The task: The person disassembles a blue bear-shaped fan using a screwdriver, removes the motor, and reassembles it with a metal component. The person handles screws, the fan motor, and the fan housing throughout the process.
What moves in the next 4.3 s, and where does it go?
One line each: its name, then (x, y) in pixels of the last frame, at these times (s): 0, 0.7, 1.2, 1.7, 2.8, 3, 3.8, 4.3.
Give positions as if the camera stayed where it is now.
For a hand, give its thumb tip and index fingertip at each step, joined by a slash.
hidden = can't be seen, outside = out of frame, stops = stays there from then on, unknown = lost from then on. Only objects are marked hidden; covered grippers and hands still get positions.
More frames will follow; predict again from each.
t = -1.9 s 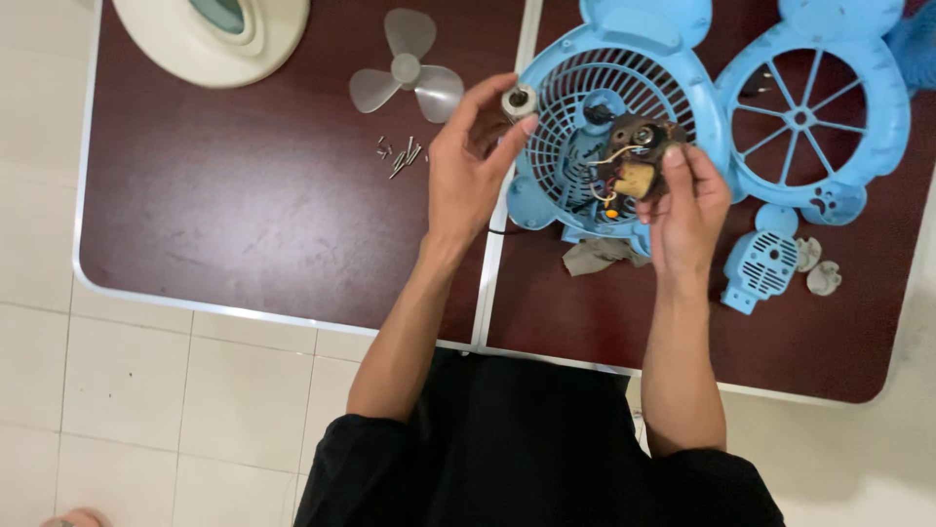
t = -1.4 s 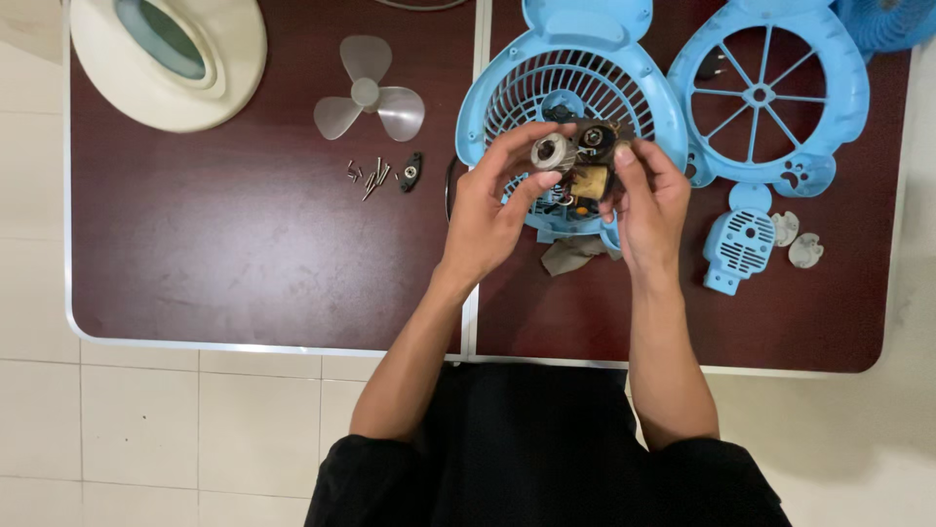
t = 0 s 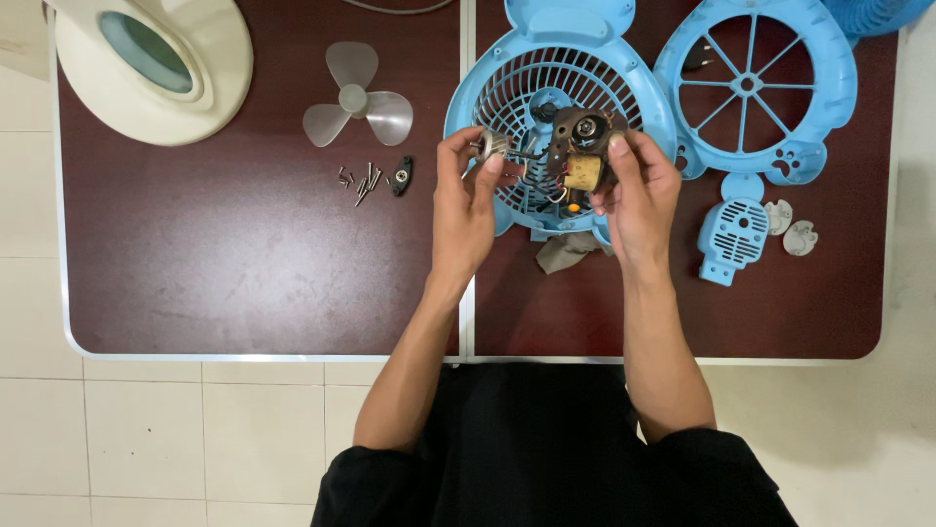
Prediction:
silver metal rotor with shaft: (493, 148) (535, 141) (522, 140) (533, 137) (542, 131) (536, 131) (522, 146) (542, 154)
left hand: (496, 156)/(486, 130) (542, 165)/(526, 117) (521, 148)/(507, 117) (544, 162)/(526, 107) (544, 156)/(523, 113) (533, 150)/(527, 113) (506, 143)/(521, 119) (528, 157)/(542, 128)

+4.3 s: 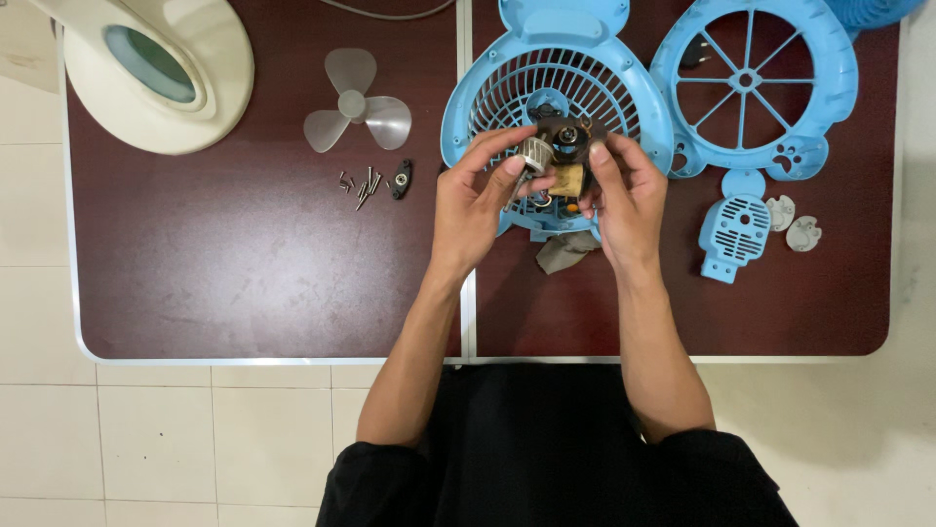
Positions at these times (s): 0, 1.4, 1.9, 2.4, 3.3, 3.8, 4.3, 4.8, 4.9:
silver metal rotor with shaft: (534, 155) (565, 166) (558, 150) (560, 152) (558, 150) (558, 151) (559, 157) stops
left hand: (520, 158)/(534, 129) (559, 186)/(569, 149) (561, 180)/(563, 128) (555, 177)/(561, 128) (548, 157)/(546, 116) (544, 158)/(544, 129) (548, 162)/(547, 128) (550, 164)/(548, 128) (548, 165)/(540, 126)
right hand: (599, 150)/(587, 141) (595, 149)/(579, 146) (588, 151)/(573, 149) (588, 152)/(581, 139) (591, 153)/(579, 140) (586, 159)/(580, 138) (572, 169)/(579, 143) (573, 170)/(583, 145) (579, 167)/(585, 142)

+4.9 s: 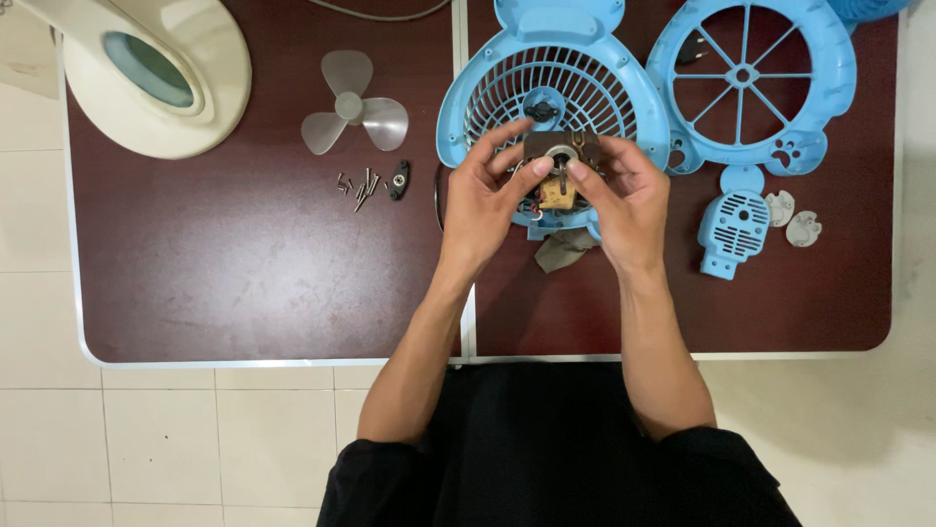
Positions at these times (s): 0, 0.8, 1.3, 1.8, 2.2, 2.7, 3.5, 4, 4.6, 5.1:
left hand: (544, 165)/(536, 126) (550, 166)/(541, 136) (544, 157)/(539, 135) (561, 182)/(532, 134) (554, 170)/(556, 147) (555, 172)/(549, 152) (560, 175)/(553, 153) (567, 181)/(552, 131) (563, 179)/(555, 148) (567, 184)/(558, 153)

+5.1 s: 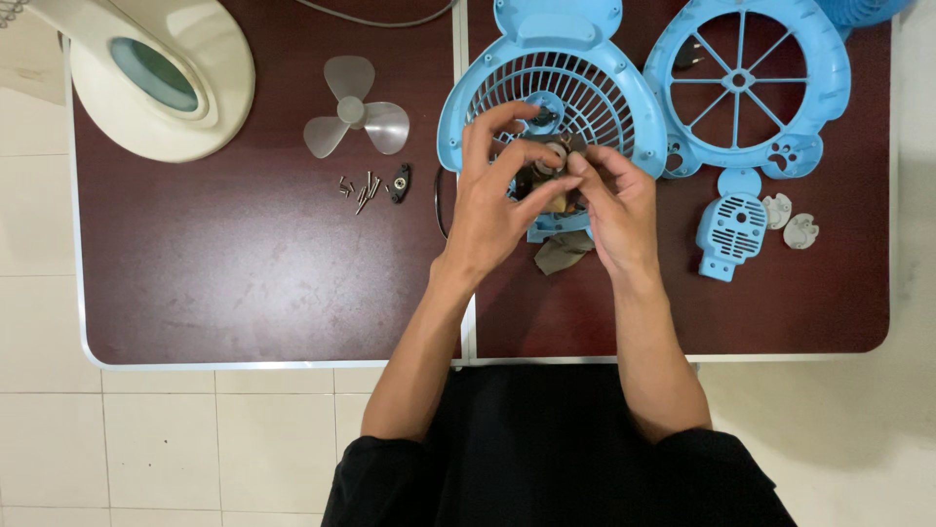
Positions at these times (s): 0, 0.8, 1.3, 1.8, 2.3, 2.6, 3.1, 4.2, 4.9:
black bearing bracket: (399, 183) (399, 183) (399, 183) (399, 183) (399, 183) (400, 186) (398, 171) (562, 166) (559, 159)
left hand: (567, 185)/(558, 153) (545, 153)/(535, 117) (547, 160)/(540, 138) (484, 165)/(483, 143) (396, 201)/(381, 185) (411, 195)/(388, 170) (406, 177)/(393, 158) (531, 179)/(540, 150) (534, 178)/(535, 146)

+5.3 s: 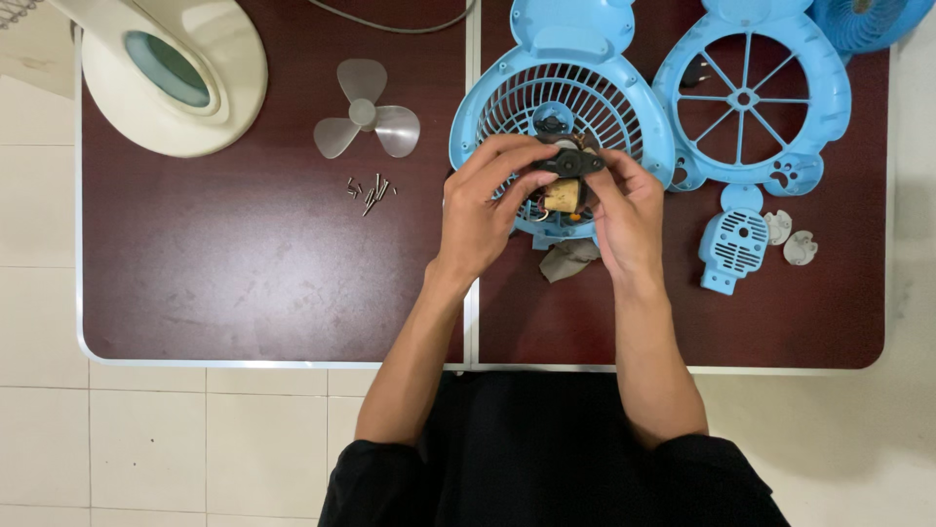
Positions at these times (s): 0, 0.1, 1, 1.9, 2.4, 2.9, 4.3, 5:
left hand: (549, 174)/(550, 146) (547, 175)/(548, 146) (538, 165)/(537, 123) (545, 168)/(542, 122) (545, 165)/(547, 133) (565, 172)/(556, 139) (565, 150)/(568, 139) (572, 156)/(569, 140)

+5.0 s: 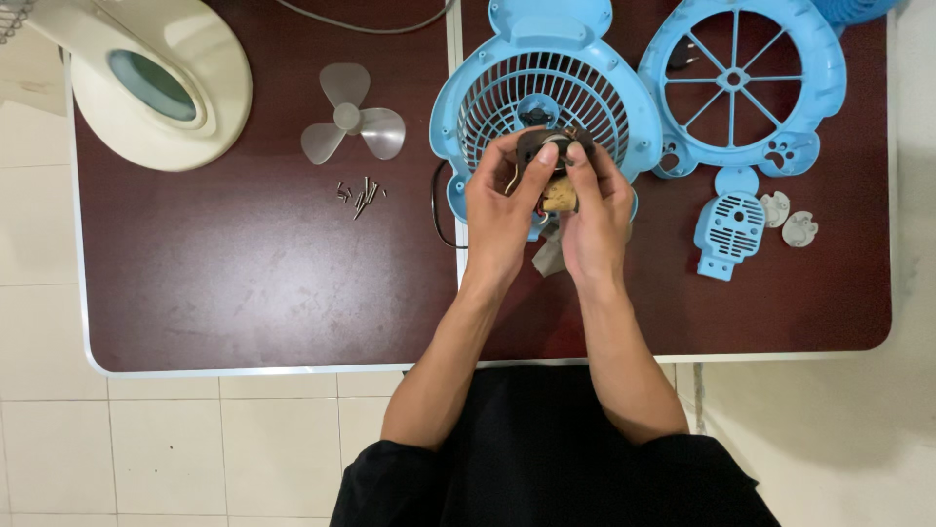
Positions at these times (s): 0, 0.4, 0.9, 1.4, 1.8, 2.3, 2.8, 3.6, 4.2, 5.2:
fan motor stator with yellow coil: (556, 168) (564, 164) (562, 163) (558, 169) (558, 158) (555, 159) (559, 155) (533, 163) stops
silver metal rotor with shaft: (557, 141) (568, 134) (567, 137) (563, 140) (566, 131) (565, 131) (565, 127) (536, 135) stops
black bearing bracket: (562, 152) (568, 147) (567, 149) (567, 154) (565, 144) (562, 145) (562, 140) (537, 147) stops
left hand: (548, 152)/(546, 136) (551, 156)/(549, 128) (550, 158)/(543, 124) (544, 162)/(542, 130) (537, 174)/(526, 131) (559, 194)/(528, 133) (509, 172)/(510, 158) (485, 207)/(482, 206) (362, 226)/(350, 219) (367, 216)/(364, 214)
right hand: (580, 154)/(567, 143) (596, 146)/(575, 138) (593, 149)/(574, 136) (601, 148)/(579, 152) (598, 141)/(581, 142) (595, 142)/(577, 143) (598, 133)/(579, 134) (570, 141)/(546, 143) stops

